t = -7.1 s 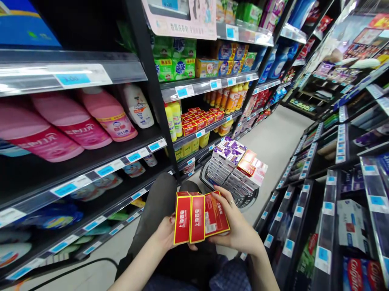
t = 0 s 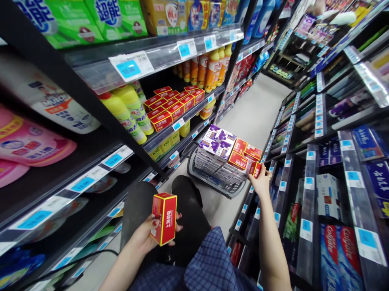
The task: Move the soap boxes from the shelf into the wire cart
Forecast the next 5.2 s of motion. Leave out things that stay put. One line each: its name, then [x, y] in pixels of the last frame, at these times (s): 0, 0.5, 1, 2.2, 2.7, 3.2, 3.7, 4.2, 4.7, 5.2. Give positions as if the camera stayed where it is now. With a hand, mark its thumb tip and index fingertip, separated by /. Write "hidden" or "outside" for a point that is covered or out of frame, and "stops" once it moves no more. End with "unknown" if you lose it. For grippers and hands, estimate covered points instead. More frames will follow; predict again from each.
red soap box: [164, 218] [166, 218] [166, 218] [168, 218] [170, 216] [183, 203] [195, 198] [226, 177] [253, 154] [242, 136]
left hand: [159, 222]/[171, 213] [160, 221]/[172, 211] [161, 222]/[172, 211] [164, 221]/[175, 211] [166, 213]/[178, 204] [169, 200]/[184, 197] [196, 203]/[187, 185] [155, 204]/[142, 196] [156, 209]/[148, 198] unknown
right hand: [250, 174]/[264, 164] [243, 174]/[259, 163] [249, 176]/[258, 166] [249, 174]/[257, 164] [250, 175]/[258, 165] [248, 185]/[252, 175] [205, 211]/[195, 191] [237, 179]/[218, 170] [245, 162]/[261, 149] [239, 144]/[246, 131]

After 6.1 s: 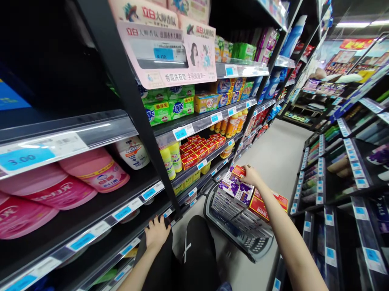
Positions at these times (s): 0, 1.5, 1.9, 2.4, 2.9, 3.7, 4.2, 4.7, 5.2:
red soap box: [190, 161] [190, 161] [190, 161] [190, 161] [189, 158] [207, 193] [216, 214] [215, 221] [220, 211]
left hand: [167, 225]/[161, 217] [167, 225]/[161, 217] [167, 225]/[162, 216] [180, 218]/[188, 210] [192, 159]/[192, 157] [205, 199]/[199, 185] [207, 207]/[217, 206] [214, 217]/[220, 221] [217, 213]/[216, 204]
right hand: [240, 179]/[242, 168] [237, 177]/[239, 167] [237, 177]/[239, 167] [238, 177]/[240, 165] [261, 198]/[265, 189] [235, 227]/[235, 218] [231, 245]/[228, 193] [207, 240]/[226, 196] [216, 222]/[227, 194]

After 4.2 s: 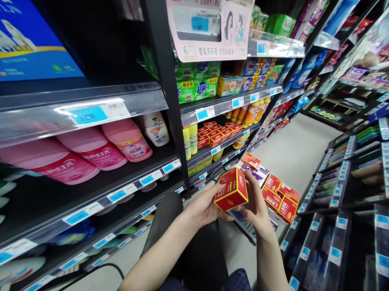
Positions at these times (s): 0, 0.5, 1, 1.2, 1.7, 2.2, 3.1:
red soap box: [232, 190] [228, 198] [232, 192] [236, 178] [239, 171] stops
left hand: [224, 183]/[232, 184] [229, 193]/[233, 199] [230, 193]/[229, 185] [233, 179]/[233, 176] [232, 169]/[235, 170] stops
right hand: [246, 213]/[245, 173] [220, 211]/[242, 176] [228, 200]/[241, 177] [231, 186]/[243, 168] [236, 177]/[242, 167] [237, 175]/[240, 168] [238, 174]/[240, 168]

